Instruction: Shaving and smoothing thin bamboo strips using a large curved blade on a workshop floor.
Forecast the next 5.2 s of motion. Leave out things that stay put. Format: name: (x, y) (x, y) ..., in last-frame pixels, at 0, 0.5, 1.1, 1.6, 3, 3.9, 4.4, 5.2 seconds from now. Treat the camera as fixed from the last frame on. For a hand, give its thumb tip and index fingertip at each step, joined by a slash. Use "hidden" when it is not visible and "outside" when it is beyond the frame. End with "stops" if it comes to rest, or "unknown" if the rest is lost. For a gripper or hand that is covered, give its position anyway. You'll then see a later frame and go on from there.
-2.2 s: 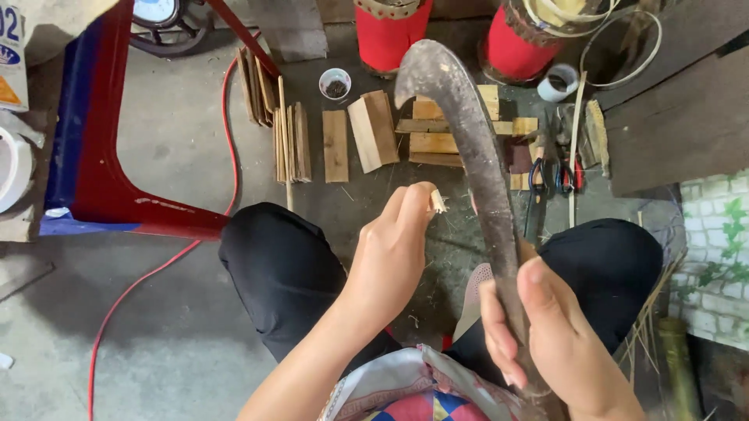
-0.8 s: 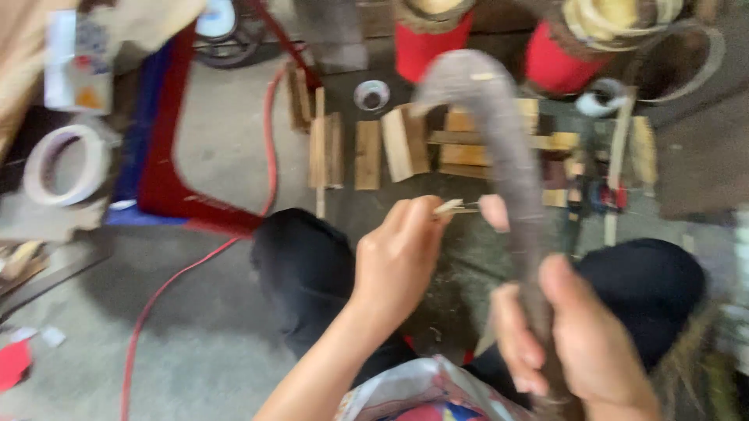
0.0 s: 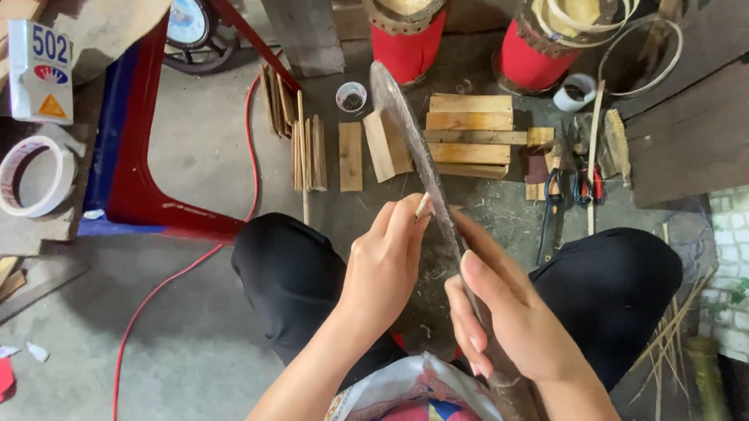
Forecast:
large curved billhook knife: (454, 246) (500, 248) (567, 252) (484, 321) (440, 271) (420, 301) (417, 304) (438, 299)
thin bamboo strip: (423, 207) (412, 201) (280, 150) (76, 287) (342, 342) (303, 326) (300, 328) (297, 333)
left hand: (422, 226)/(426, 196) (407, 222)/(417, 195) (285, 126)/(323, 118) (328, 205)/(340, 217) (410, 285)/(413, 249) (375, 290)/(383, 264) (374, 286)/(378, 266) (362, 287)/(371, 267)
right hand: (469, 256)/(431, 208) (510, 229)/(474, 185) (604, 238)/(523, 202) (454, 293)/(471, 287) (438, 289)/(447, 236) (420, 330)/(431, 273) (421, 326)/(426, 272) (441, 321)/(445, 271)

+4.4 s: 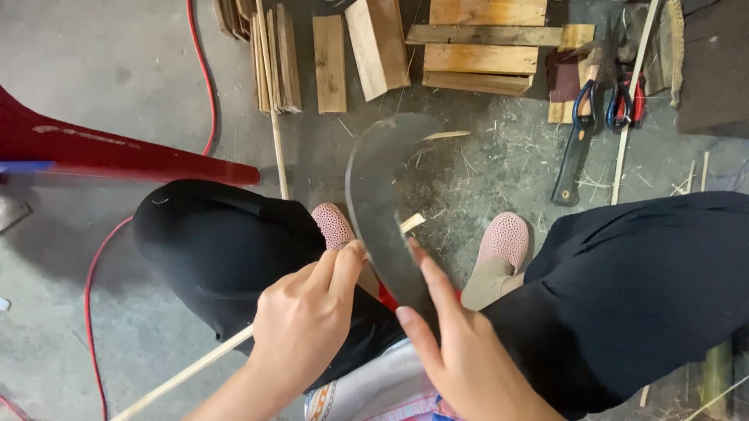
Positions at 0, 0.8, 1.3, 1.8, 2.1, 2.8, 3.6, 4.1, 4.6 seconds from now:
large curved billhook knife: (407, 287) (436, 275) (410, 281) (451, 271) (418, 278) (425, 276) (427, 263) (432, 262) (432, 274)
thin bamboo strip: (243, 336) (243, 337) (237, 329) (256, 312) (250, 313) (250, 310) (266, 311) (278, 304) (263, 297)
left hand: (350, 267)/(354, 242) (335, 266)/(345, 241) (346, 262)/(346, 240) (352, 249)/(364, 226) (350, 245)/(359, 225) (348, 256)/(361, 238) (359, 261)/(372, 242) (392, 240)/(400, 215) (383, 250)/(397, 230)
right hand: (412, 315)/(421, 244) (439, 306)/(446, 237) (415, 312)/(418, 249) (450, 304)/(467, 228) (421, 313)/(438, 236) (427, 314)/(438, 236) (426, 296)/(435, 214) (430, 295)/(449, 211) (433, 305)/(442, 225)

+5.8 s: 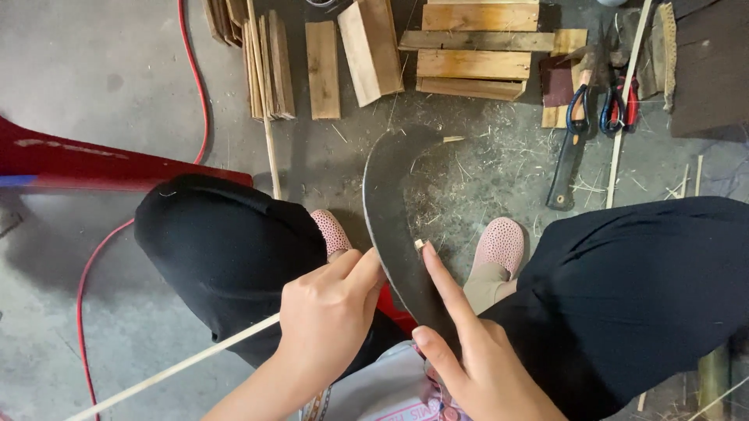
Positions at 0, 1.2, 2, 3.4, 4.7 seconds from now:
large curved billhook knife: (423, 298) (487, 234) (420, 302) (528, 242) (413, 305)
thin bamboo strip: (246, 334) (248, 331) (250, 327) (248, 341) (267, 350)
left hand: (370, 278)/(388, 245) (385, 277)/(390, 258) (366, 275)/(382, 239) (377, 275)/(388, 253) (364, 295)/(382, 275)
right hand: (424, 332)/(430, 249) (474, 246)/(487, 191) (420, 332)/(426, 247) (523, 255)/(531, 186) (417, 339)/(422, 254)

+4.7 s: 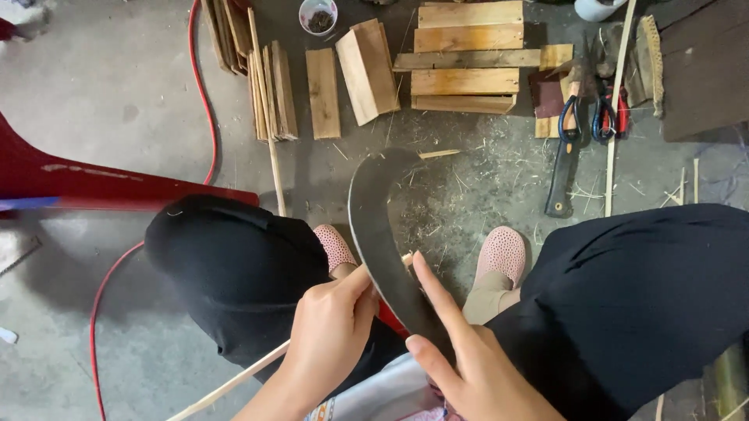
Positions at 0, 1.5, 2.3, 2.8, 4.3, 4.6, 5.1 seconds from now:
large curved billhook knife: (413, 310) (419, 307) (420, 306) (518, 253) (417, 301) (415, 302) (491, 246)
thin bamboo strip: (272, 357) (270, 344) (263, 344) (268, 358) (278, 358) (275, 349) (287, 384)
left hand: (366, 301)/(382, 282) (375, 291)/(387, 261) (379, 283)/(384, 258) (380, 281)/(394, 276) (384, 284)/(390, 266) (383, 286)/(388, 269) (394, 326)/(401, 304)
right hand: (418, 344)/(421, 261) (420, 341)/(425, 263) (425, 344)/(422, 262) (516, 268)/(518, 202) (415, 333)/(416, 253) (415, 334)/(415, 256) (485, 264)/(493, 206)

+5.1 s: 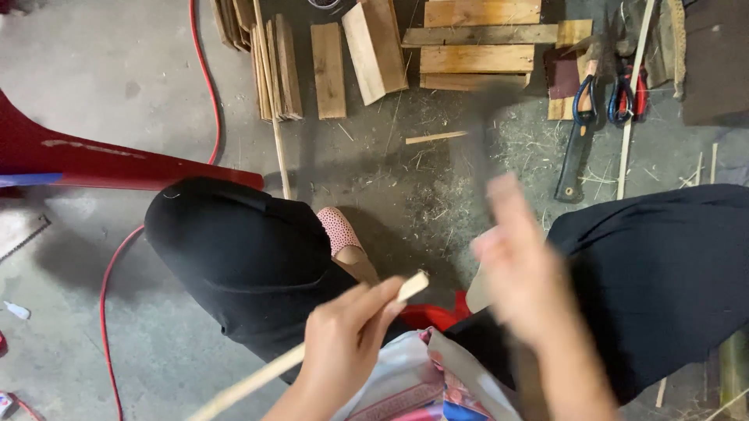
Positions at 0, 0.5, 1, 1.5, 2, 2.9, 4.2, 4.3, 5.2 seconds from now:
large curved billhook knife: (497, 228) (425, 285) (420, 291) (436, 255) (472, 259) (417, 293) (512, 240) (495, 246) (423, 291)
thin bamboo strip: (287, 361) (284, 340) (283, 337) (270, 328) (386, 255) (259, 348) (255, 342) (255, 348) (274, 340)
left hand: (396, 307)/(403, 285) (383, 267)/(388, 255) (373, 275)/(378, 264) (375, 270)/(380, 251) (384, 263)/(398, 276) (377, 261)/(382, 285) (375, 260)/(375, 289) (382, 251)/(391, 269) (380, 269)/(385, 237)
right hand: (491, 247)/(501, 187) (427, 317)/(424, 239) (416, 317)/(417, 238) (435, 277)/(437, 216) (474, 276)/(462, 213) (411, 317)/(411, 242) (510, 258)/(525, 197) (491, 270)/(496, 204) (420, 320)/(427, 246)

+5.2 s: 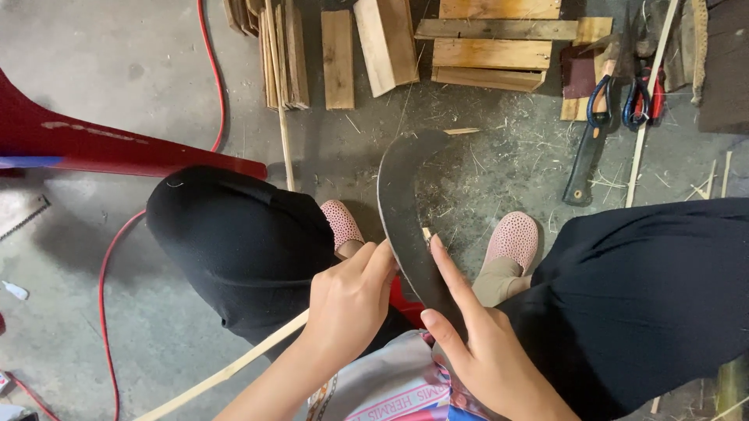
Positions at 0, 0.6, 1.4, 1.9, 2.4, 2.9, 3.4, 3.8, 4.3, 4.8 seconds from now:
large curved billhook knife: (431, 288) (589, 228) (471, 287) (459, 285) (466, 274) (453, 268) (484, 291) stops
thin bamboo strip: (281, 334) (287, 344) (280, 210) (272, 50) (213, 111) (183, 116) (382, 139) (434, 114) (567, 127) (610, 148)
left hand: (389, 266)/(395, 233) (388, 278)/(400, 254) unknown
right hand: (429, 318)/(437, 243) (580, 244)/(608, 182) (444, 250)/(458, 232) (448, 279)/(459, 237) (447, 259)/(453, 216) (434, 245)/(438, 207) (559, 169)/(597, 59) (578, 137)/(569, 97) (630, 114)/(599, 90) (631, 118)/(591, 101)

